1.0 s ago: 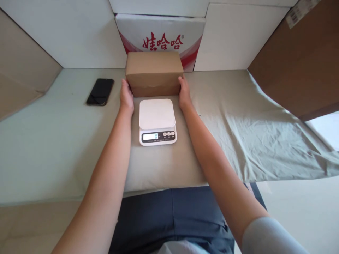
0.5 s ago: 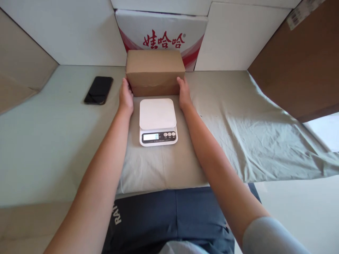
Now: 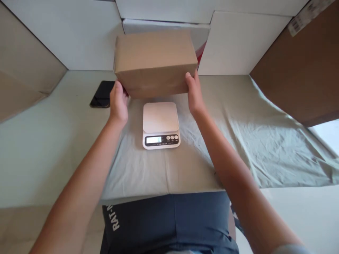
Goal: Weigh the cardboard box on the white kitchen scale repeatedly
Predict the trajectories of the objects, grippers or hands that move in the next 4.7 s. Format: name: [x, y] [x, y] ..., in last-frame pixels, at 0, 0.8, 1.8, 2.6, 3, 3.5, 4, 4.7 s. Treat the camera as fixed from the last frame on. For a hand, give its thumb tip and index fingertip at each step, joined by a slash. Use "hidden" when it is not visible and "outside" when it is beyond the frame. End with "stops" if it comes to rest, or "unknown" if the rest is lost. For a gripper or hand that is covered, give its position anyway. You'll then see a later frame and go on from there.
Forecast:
small brown cardboard box: [156, 64] [162, 96] stops
left hand: [113, 82]/[128, 79] [119, 123]/[133, 112] [117, 121]/[131, 110] [106, 120]/[112, 98] [106, 120]/[112, 98] [107, 118]/[116, 98] [108, 119]/[124, 103] [116, 121]/[134, 105]

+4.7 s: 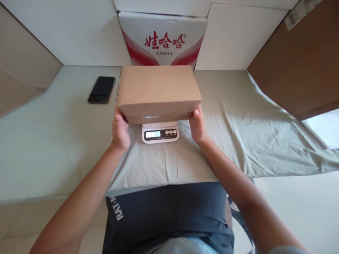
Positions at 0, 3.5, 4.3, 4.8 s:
small brown cardboard box: [158, 94] [158, 73] [158, 80] [156, 92]
right hand: [195, 109]/[185, 94] [182, 76]/[176, 75] [197, 103]/[191, 82] [190, 110]/[187, 88]

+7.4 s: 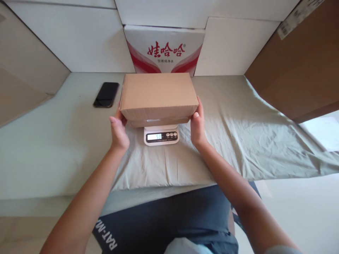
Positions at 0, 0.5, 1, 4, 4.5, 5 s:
small brown cardboard box: [158, 99] [158, 99] [158, 99] [158, 81] [158, 80] [159, 75]
right hand: [196, 112]/[195, 95] [196, 112]/[195, 95] [194, 112]/[192, 95] [184, 81]/[177, 80] [188, 83]/[177, 82] unknown

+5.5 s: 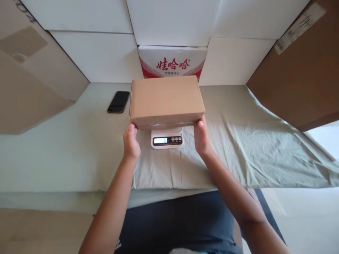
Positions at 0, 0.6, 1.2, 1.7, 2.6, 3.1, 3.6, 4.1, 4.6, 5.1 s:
left hand: [129, 124]/[142, 117] [134, 125]/[144, 118] [133, 122]/[144, 116] [133, 123]/[144, 116] [125, 123]/[135, 110] [125, 123]/[135, 110] [126, 123]/[136, 109] [123, 125]/[141, 110] [128, 123]/[144, 112] [129, 122]/[146, 113]
right hand: [200, 120]/[191, 105] [200, 120]/[192, 106] [200, 119]/[192, 106] [199, 119]/[190, 108] [212, 114]/[203, 106] [210, 115]/[201, 108] [207, 114]/[198, 108] [207, 115]/[196, 105] [206, 116]/[192, 105] [202, 118]/[190, 107]

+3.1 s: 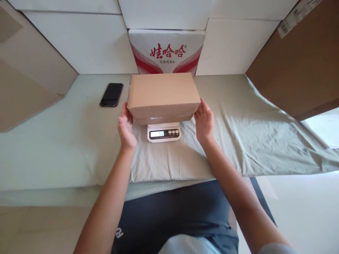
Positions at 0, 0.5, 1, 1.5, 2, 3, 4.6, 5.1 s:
small brown cardboard box: [164, 99] [164, 99] [164, 99] [164, 99] [163, 99] [160, 78] [162, 81] [161, 71]
left hand: [118, 116]/[129, 102] [119, 117]/[131, 101] [115, 118]/[135, 102] [121, 116]/[138, 104] [123, 115]/[141, 105] [127, 80]/[142, 81] [126, 84]/[145, 84] [122, 79]/[141, 76]
right hand: [207, 105]/[198, 99] [205, 104]/[195, 99] [204, 106]/[193, 95] [203, 107]/[188, 95] [199, 108]/[186, 97] [188, 80]/[182, 75] unknown

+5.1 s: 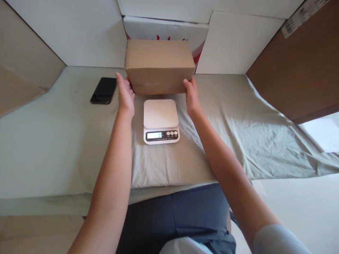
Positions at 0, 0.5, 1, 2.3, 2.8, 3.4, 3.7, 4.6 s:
small brown cardboard box: [159, 67] [164, 85] [163, 92] [163, 96] stops
left hand: [115, 73]/[137, 71] [109, 107]/[138, 100] [114, 111]/[138, 102] [112, 112]/[135, 101] [108, 112]/[132, 99] [108, 111]/[126, 99] [102, 113]/[127, 99] [105, 112]/[133, 100]
right hand: [183, 76]/[180, 71] [191, 121]/[192, 103] [187, 122]/[189, 107] [186, 120]/[188, 109] [193, 117]/[193, 99] [192, 117]/[189, 103] [191, 117]/[189, 106] [192, 117]/[189, 102]

